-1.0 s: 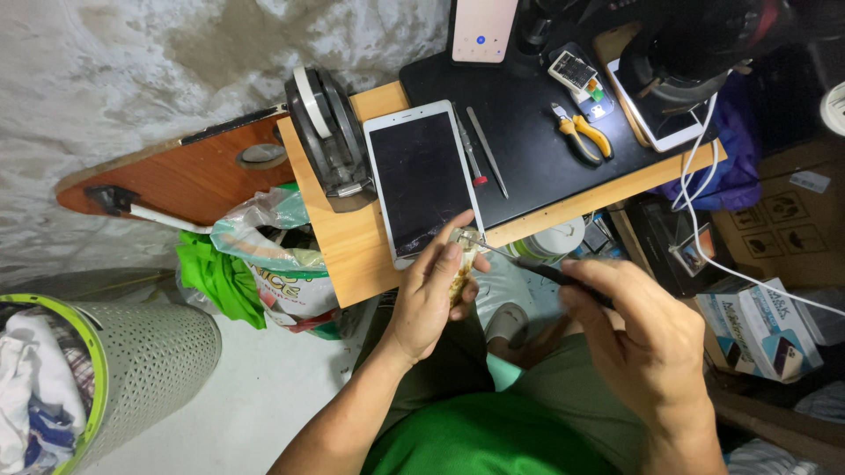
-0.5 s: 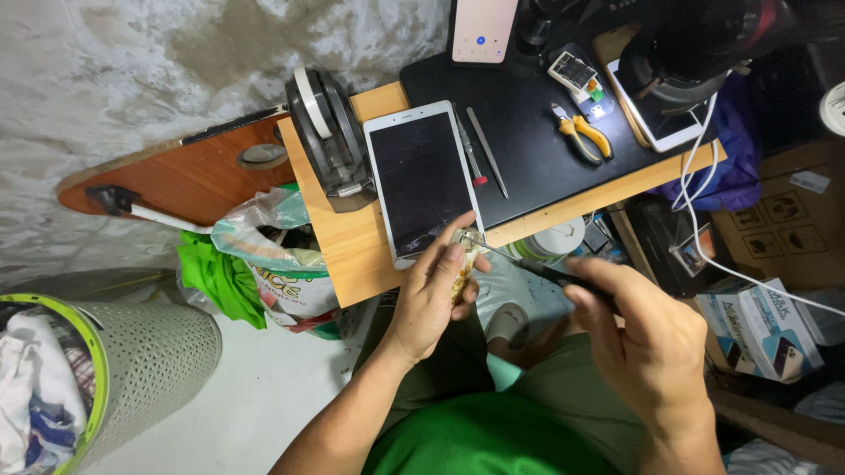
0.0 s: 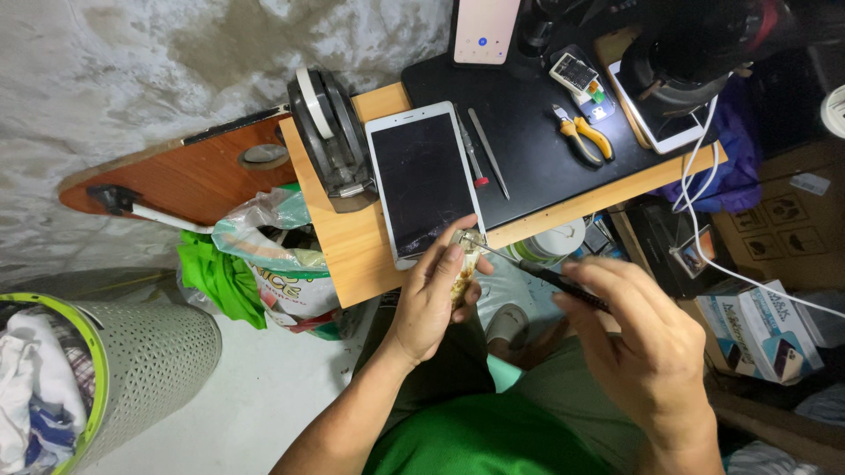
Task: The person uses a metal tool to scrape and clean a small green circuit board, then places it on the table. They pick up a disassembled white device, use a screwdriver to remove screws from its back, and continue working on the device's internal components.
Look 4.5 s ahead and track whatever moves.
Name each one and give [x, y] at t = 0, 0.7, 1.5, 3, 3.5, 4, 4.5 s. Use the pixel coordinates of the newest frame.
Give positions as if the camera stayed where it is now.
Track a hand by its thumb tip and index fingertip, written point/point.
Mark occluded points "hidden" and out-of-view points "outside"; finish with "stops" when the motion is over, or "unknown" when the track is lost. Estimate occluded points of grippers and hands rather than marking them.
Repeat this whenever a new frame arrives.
left hand: [454, 247]/[473, 220] [432, 236]/[480, 230] [439, 239]/[482, 232] [438, 240]/[479, 232] [439, 242]/[479, 233] [431, 238]/[477, 234] [436, 243]/[485, 241]
right hand: [563, 293]/[573, 272] [567, 293]/[583, 278] [565, 290]/[578, 278] [561, 294]/[572, 266] [564, 298]/[573, 266] [576, 296]/[589, 275] [521, 269]/[527, 248]

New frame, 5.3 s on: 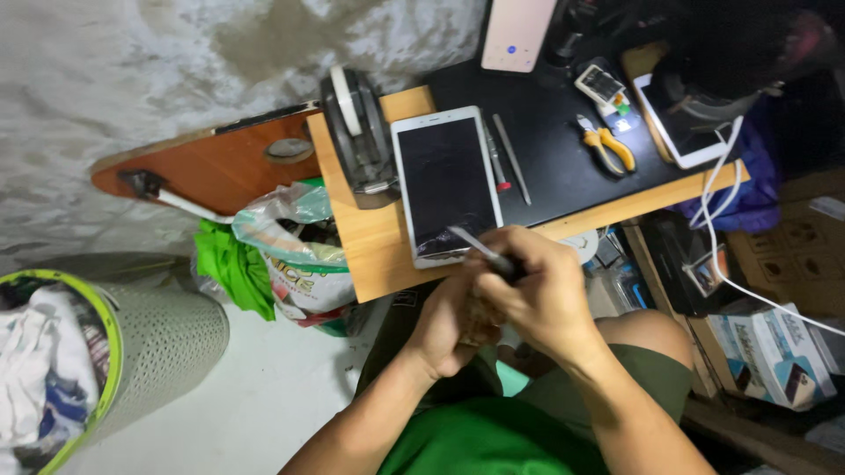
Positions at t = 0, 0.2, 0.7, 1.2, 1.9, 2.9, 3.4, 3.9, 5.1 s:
small corroded circuit board: [481, 311] [503, 281] [483, 297] [489, 300] [482, 308] [512, 309] [475, 278] [469, 261] [474, 269]
black-handled screwdriver: [499, 263] [376, 238] [501, 206] [526, 257] [518, 260] [336, 200] [552, 245] [524, 300] [510, 310]
left hand: [477, 269]/[500, 281] [494, 295]/[509, 284] [466, 257]/[500, 276] [472, 260]/[503, 276] [476, 261]/[505, 281] [513, 292]/[525, 304] [454, 242]/[501, 252] [443, 223]/[493, 214] [448, 231]/[496, 220]
right hand: [478, 270]/[483, 254] [378, 246]/[388, 230] [475, 230]/[470, 218] [508, 265]/[510, 248] [506, 272]/[504, 253] [332, 213]/[341, 201] [508, 259]/[509, 245] [498, 303]/[504, 285] [495, 314]/[500, 292]

